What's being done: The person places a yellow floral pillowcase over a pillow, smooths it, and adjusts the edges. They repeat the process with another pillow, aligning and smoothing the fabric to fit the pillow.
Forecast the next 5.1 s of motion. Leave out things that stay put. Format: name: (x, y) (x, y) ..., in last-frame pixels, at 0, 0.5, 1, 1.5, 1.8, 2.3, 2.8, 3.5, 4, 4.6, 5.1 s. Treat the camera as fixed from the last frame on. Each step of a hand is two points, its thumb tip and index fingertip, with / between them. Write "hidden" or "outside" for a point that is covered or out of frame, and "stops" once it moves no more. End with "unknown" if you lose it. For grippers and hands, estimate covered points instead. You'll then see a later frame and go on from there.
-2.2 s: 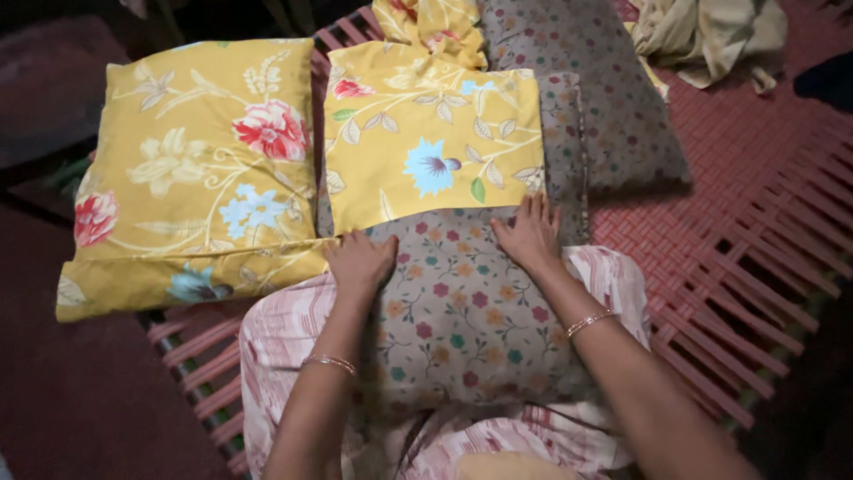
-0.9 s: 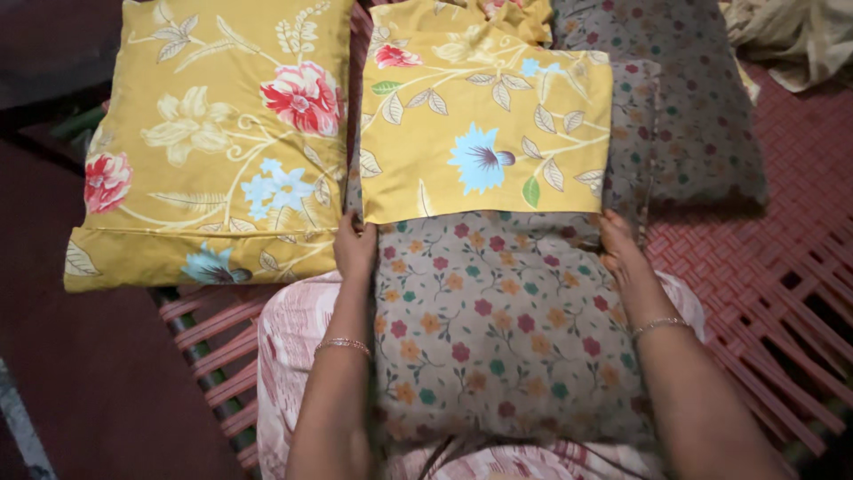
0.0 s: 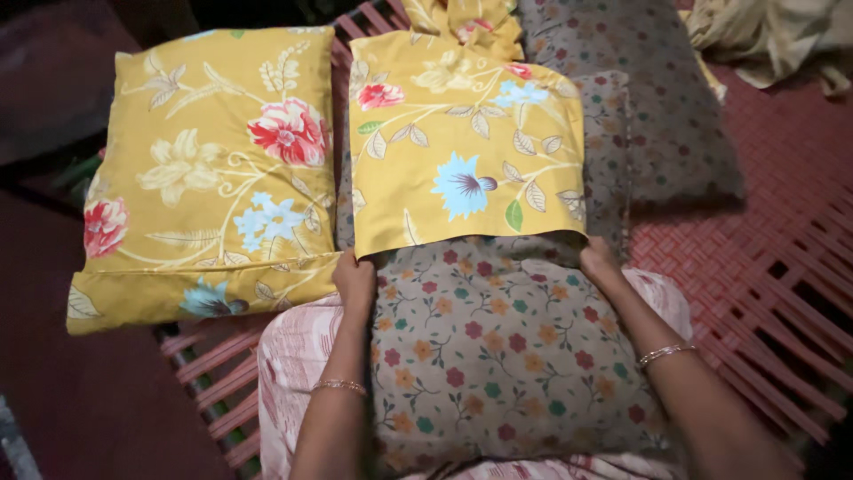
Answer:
yellow floral pillowcase: (467, 149) (465, 164) (468, 172) (469, 183) (469, 186) (466, 183) (475, 182) outside (473, 93) (472, 85) (469, 91)
grey flower-print pillow: (496, 327) (489, 342) (494, 352) (500, 364) (497, 361) (479, 348) (507, 352) (442, 225) (514, 255) (508, 253) (504, 261)
left hand: (362, 254)/(366, 252) (351, 280)/(348, 280) (375, 291)/(364, 273) (378, 295)/(375, 281) (374, 302)/(372, 289) (388, 273)/(379, 288) (424, 317)/(417, 281) (579, 272)/(594, 198) (448, 209)/(431, 182) (402, 168)/(394, 153) (383, 163)/(384, 156)
right hand: (578, 240)/(572, 237) (598, 272)/(601, 267) (593, 264)/(593, 257) (577, 283)/(578, 266) (572, 294)/(565, 282) (382, 261)/(400, 231) (388, 225)/(403, 176) (504, 28)/(498, 14) (564, 193)/(583, 145) (526, 154)/(521, 155) (463, 184)/(455, 170)

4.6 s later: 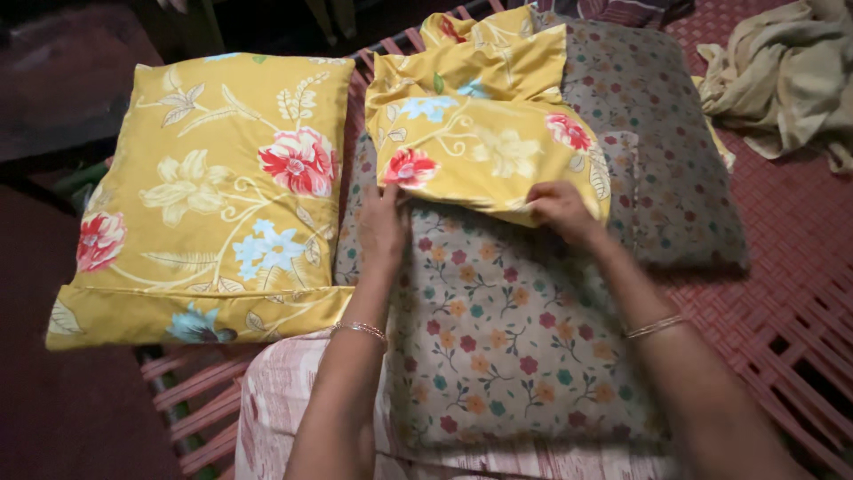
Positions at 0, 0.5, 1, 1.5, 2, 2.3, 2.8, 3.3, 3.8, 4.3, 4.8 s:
yellow floral pillowcase: (482, 133) (479, 141) (485, 137) (471, 140) (481, 170) (478, 186) (485, 191) (494, 210) (496, 211) (491, 217) (485, 220)
grey flower-print pillow: (507, 307) (501, 316) (517, 321) (496, 326) (517, 342) (515, 348) (523, 356) (523, 375) (516, 382) (508, 394) (518, 392)
left hand: (404, 209)/(397, 193) (385, 201)/(386, 194) (457, 233)/(465, 214) (416, 218)/(426, 196) (368, 301)/(383, 281) (375, 328)/(378, 314) (387, 313)/(373, 278) (372, 308)/(362, 303) (394, 320)/(382, 291) (411, 316)/(396, 273) (446, 334)/(428, 292)
right hand: (531, 206)/(526, 207) (466, 235)/(459, 221) (461, 169)/(453, 165) (449, 240)/(425, 203) (638, 239)/(645, 232) (612, 269)/(621, 256) (636, 252)/(631, 250) (631, 271)/(649, 251) (570, 318)/(568, 304) (527, 344)/(525, 322) (585, 295)/(595, 270)

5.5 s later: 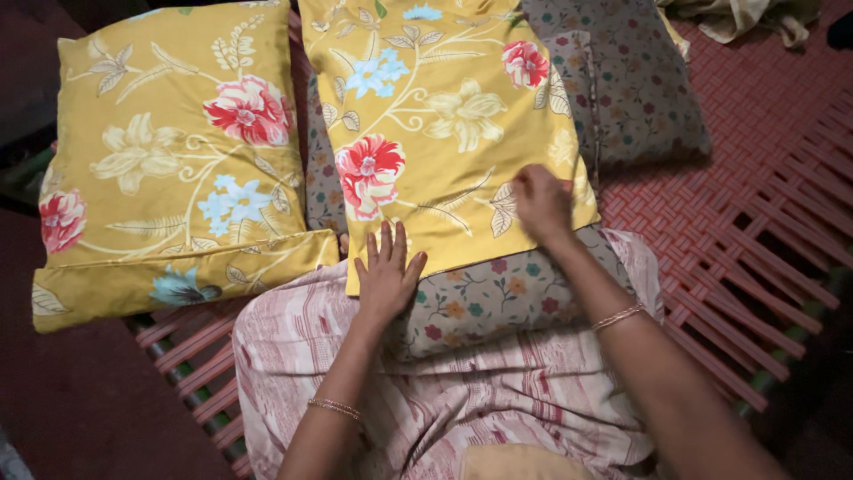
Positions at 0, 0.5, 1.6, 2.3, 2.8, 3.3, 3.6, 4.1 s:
grey flower-print pillow: (493, 296) (493, 296) (493, 296) (493, 296) (493, 296) (494, 301) (503, 313) (500, 319)
left hand: (424, 258)/(399, 222) (424, 256)/(398, 222) (423, 260)/(399, 227) (420, 269)/(398, 235) (379, 249)/(366, 234) (349, 198)/(358, 214) (350, 221)/(351, 229) (383, 166)/(367, 142)
right hand: (518, 183)/(522, 182) (506, 195)/(502, 189) (491, 200)/(509, 153) (526, 158)/(544, 123) (583, 171)/(583, 170) (567, 156)/(562, 152) (598, 194)/(595, 192) (544, 124)/(543, 106)

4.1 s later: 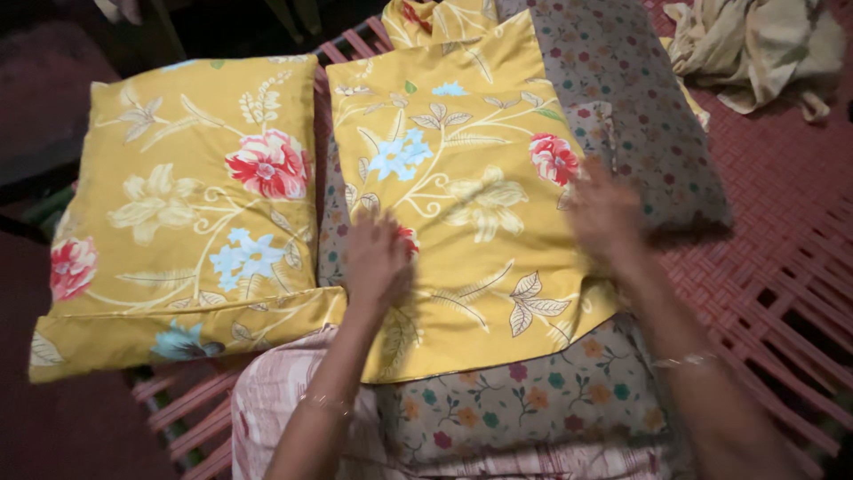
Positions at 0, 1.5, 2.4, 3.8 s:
yellow floral pillowcase: (467, 207) (471, 182) (470, 184) (465, 196)
left hand: (404, 235)/(389, 209) (444, 254)/(415, 225) (442, 262)/(417, 232) (464, 188)/(447, 163)
right hand: (568, 202)/(568, 182) (368, 179)/(364, 148) (401, 194)/(393, 164) (501, 161)/(520, 124)

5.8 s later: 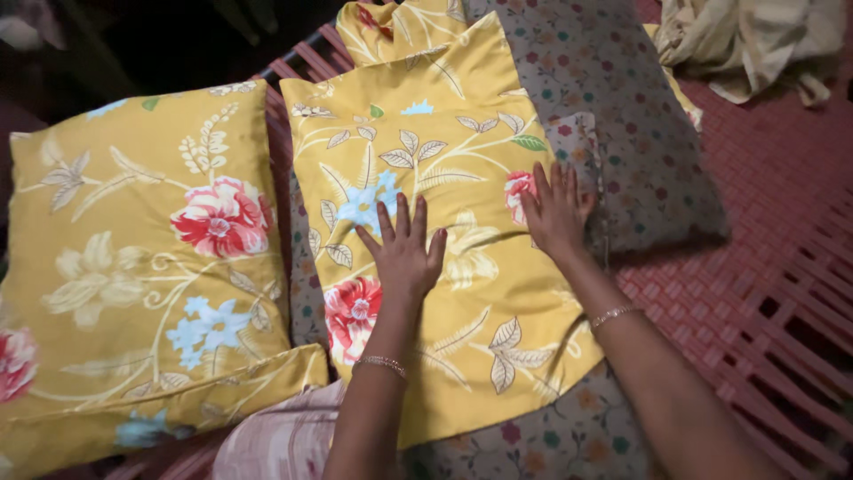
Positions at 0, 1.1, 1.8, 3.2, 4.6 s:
yellow floral pillowcase: (433, 233) (443, 240) (514, 242) (452, 169) (453, 166)
grey flower-print pillow: (533, 443) (522, 435) (651, 453) (506, 342) (484, 343)
left hand: (440, 232)/(417, 198) (472, 389)/(428, 336) (558, 440)/(499, 333) (415, 292)/(375, 267) (346, 288)/(361, 294)
right hand: (524, 197)/(539, 165) (573, 281)/(559, 279) (654, 196)/(636, 166) (553, 236)/(565, 220) (578, 266)/(566, 258)

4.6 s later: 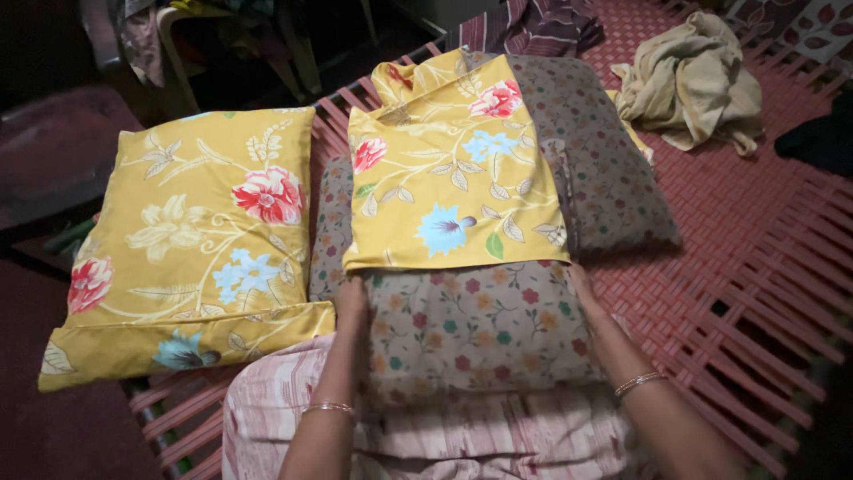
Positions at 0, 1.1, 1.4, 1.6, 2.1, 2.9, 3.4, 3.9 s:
yellow floral pillowcase: (453, 176) (456, 207) (458, 214) (462, 207) (463, 216) (461, 226) (461, 228) (462, 220)
grey flower-print pillow: (473, 320) (472, 357) (478, 356) (479, 351) (479, 360) (480, 375) stops
left hand: (356, 279)/(367, 289) (370, 330)/(364, 316) (377, 322)/(359, 300) (358, 312)/(346, 308) (357, 331)/(358, 321) (369, 359)/(369, 347) (434, 309)/(419, 274) (426, 333)/(434, 316)
right hand: (554, 258)/(544, 255) (562, 318)/(565, 311) (577, 295)/(584, 277) (584, 294)/(581, 283) (596, 332)/(592, 315) (578, 343)/(575, 328) (445, 303)/(441, 269) (462, 332)/(451, 312)

